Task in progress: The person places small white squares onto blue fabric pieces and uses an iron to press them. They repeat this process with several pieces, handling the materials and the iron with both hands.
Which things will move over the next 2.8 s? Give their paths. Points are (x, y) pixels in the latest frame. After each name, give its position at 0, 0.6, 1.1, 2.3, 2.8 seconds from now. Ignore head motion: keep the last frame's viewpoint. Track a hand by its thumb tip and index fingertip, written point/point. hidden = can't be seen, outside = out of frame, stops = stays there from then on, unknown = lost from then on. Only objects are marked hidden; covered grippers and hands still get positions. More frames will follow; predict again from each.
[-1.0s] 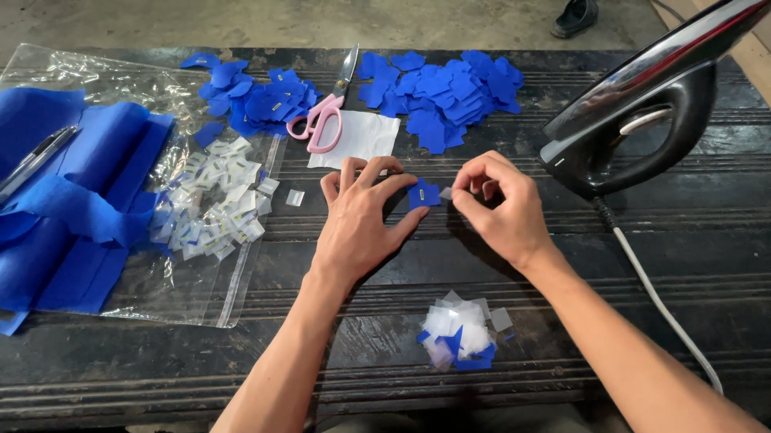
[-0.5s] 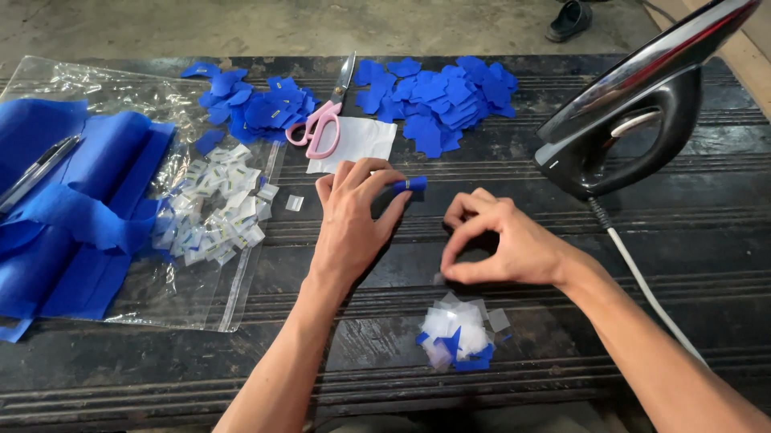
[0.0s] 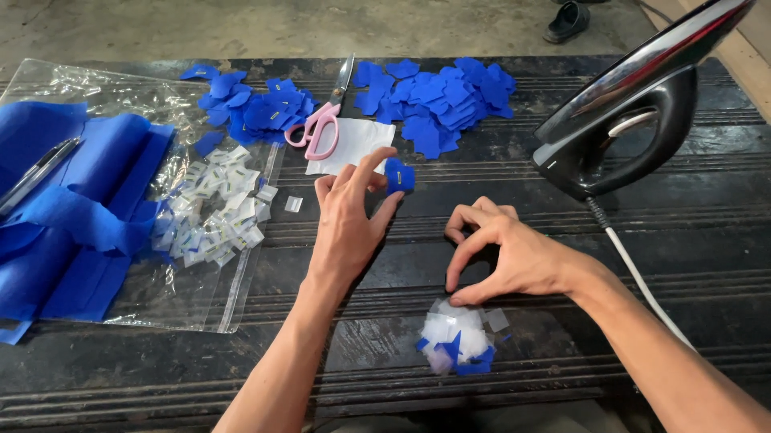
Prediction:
small blue fabric piece with label: (400, 177) (413, 184) (417, 190) (411, 195) (413, 196)
left hand: (398, 197)/(390, 150) (411, 210)/(399, 149) (402, 197)/(383, 141) (402, 198)/(389, 148) (406, 202)/(397, 162)
right hand: (452, 305)/(454, 290) (409, 199)/(420, 137) (417, 194)/(422, 166) (414, 197)/(413, 170) (420, 201)/(413, 179)

